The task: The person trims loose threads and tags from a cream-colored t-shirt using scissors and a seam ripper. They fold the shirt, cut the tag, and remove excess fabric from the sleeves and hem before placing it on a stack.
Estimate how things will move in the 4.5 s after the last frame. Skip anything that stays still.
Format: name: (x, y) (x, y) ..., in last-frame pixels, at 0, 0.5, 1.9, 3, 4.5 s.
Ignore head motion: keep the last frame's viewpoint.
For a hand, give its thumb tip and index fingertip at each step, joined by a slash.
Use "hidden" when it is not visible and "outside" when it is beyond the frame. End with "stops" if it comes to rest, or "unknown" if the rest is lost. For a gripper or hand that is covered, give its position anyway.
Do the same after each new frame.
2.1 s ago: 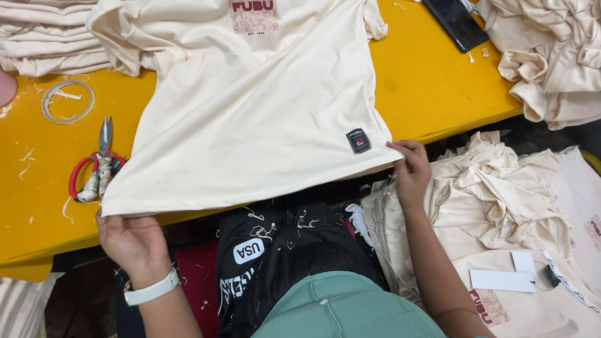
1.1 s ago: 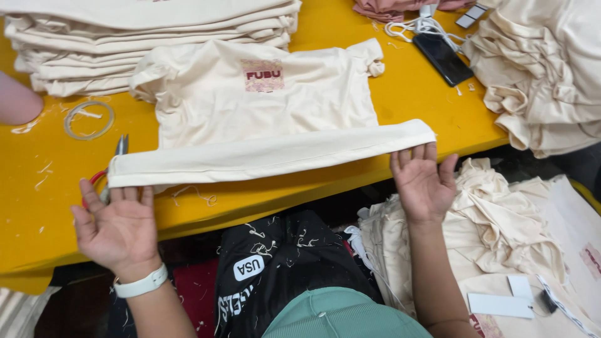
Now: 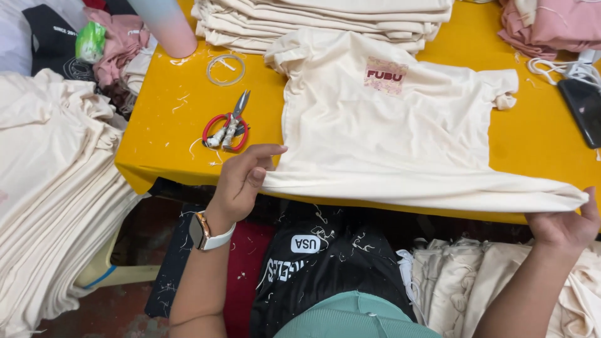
cream FUBU t-shirt: (385, 127) (383, 117) (400, 97) (384, 98) (391, 98)
red-handled scissors: (231, 124) (231, 124) (231, 124) (341, 179) (350, 175)
left hand: (260, 170)/(283, 151) (267, 159)/(248, 138) (242, 48)/outside (360, 202)/(351, 187) (377, 187)/(360, 175)
right hand: (591, 190)/(576, 158) outside (559, 190)/(599, 143) (395, 202)/(404, 186) (387, 192)/(414, 159)

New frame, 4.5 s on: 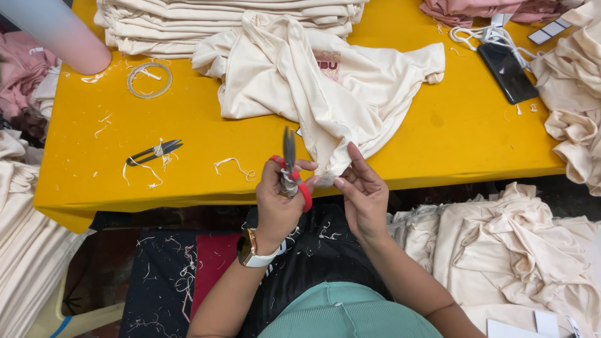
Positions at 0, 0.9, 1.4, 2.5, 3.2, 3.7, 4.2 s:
red-handled scissors: (290, 172) (299, 197) (309, 193) (324, 180) (311, 184) (288, 189) (297, 193)
left hand: (321, 179)/(301, 170) (290, 219)/(292, 190) (302, 219)/(308, 188) (327, 181)/(325, 179) (322, 189)/(314, 181) (281, 201)/(282, 184) (291, 205)/(293, 187)
right hand: (333, 180)/(353, 144) (343, 178)/(362, 140) (341, 180)/(363, 142) (332, 184)/(342, 155) (332, 183)/(348, 145) (335, 180)/(353, 139) (333, 182)/(351, 144)

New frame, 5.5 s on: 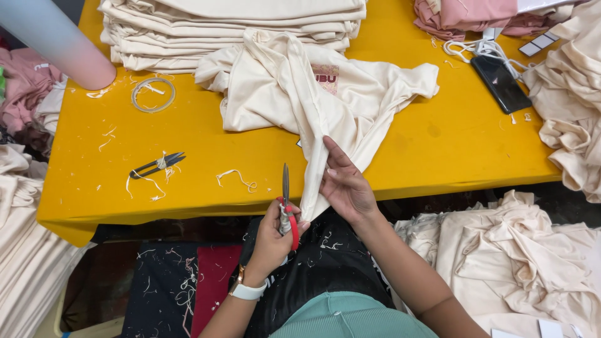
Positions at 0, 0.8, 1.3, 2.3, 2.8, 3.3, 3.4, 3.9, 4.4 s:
red-handled scissors: (286, 207) (300, 207) (304, 205) (309, 204) (310, 203) (308, 202) (304, 200) (281, 197) (278, 210)
left hand: (309, 223)/(297, 211) (292, 229)/(293, 211) (295, 231)/(298, 211) (306, 228)/(306, 204) (305, 230)/(305, 208) (305, 227)/(308, 206) (307, 223)/(306, 204) (306, 212)/(293, 201) (289, 227)/(285, 206)
right hand: (330, 177)/(326, 140) (318, 189)/(333, 153) (321, 190)/(335, 157) (329, 187)/(342, 155) (331, 182)/(342, 155) (328, 185)/(341, 152) (326, 185)/(339, 151) (315, 181)/(308, 153) (304, 183)/(308, 150)

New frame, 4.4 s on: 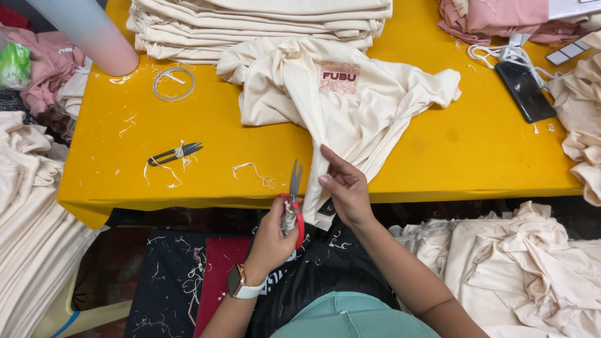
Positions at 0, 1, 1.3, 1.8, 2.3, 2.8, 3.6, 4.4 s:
red-handled scissors: (292, 205) (310, 207) (314, 203) (314, 206) (319, 201) (321, 198) (322, 196) (322, 191)
left hand: (303, 223)/(299, 202) (302, 232)/(303, 213) (309, 228)/(309, 207) (307, 233)/(309, 215) (313, 229)/(315, 212) (317, 227)/(317, 208) (321, 225)/(319, 201) (320, 221)/(318, 196)
right hand: (320, 180)/(326, 147) (335, 182)/(341, 161) (332, 186)/(343, 155) (337, 181)/(347, 159) (335, 187)/(349, 153) (338, 185)/(352, 150) (336, 183)/(350, 147) (332, 186)/(350, 145)

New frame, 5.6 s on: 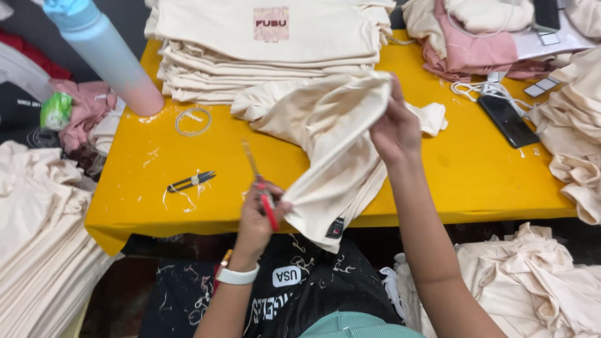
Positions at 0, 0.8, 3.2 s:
cream FUBU t-shirt: (333, 136) (342, 145) (370, 146)
red-handled scissors: (262, 191) (259, 208) (273, 177)
left hand: (290, 204)/(278, 193) (286, 219)/(274, 212) (244, 242)/(234, 218)
right hand: (387, 99)/(393, 77) (415, 156)/(400, 138) unknown

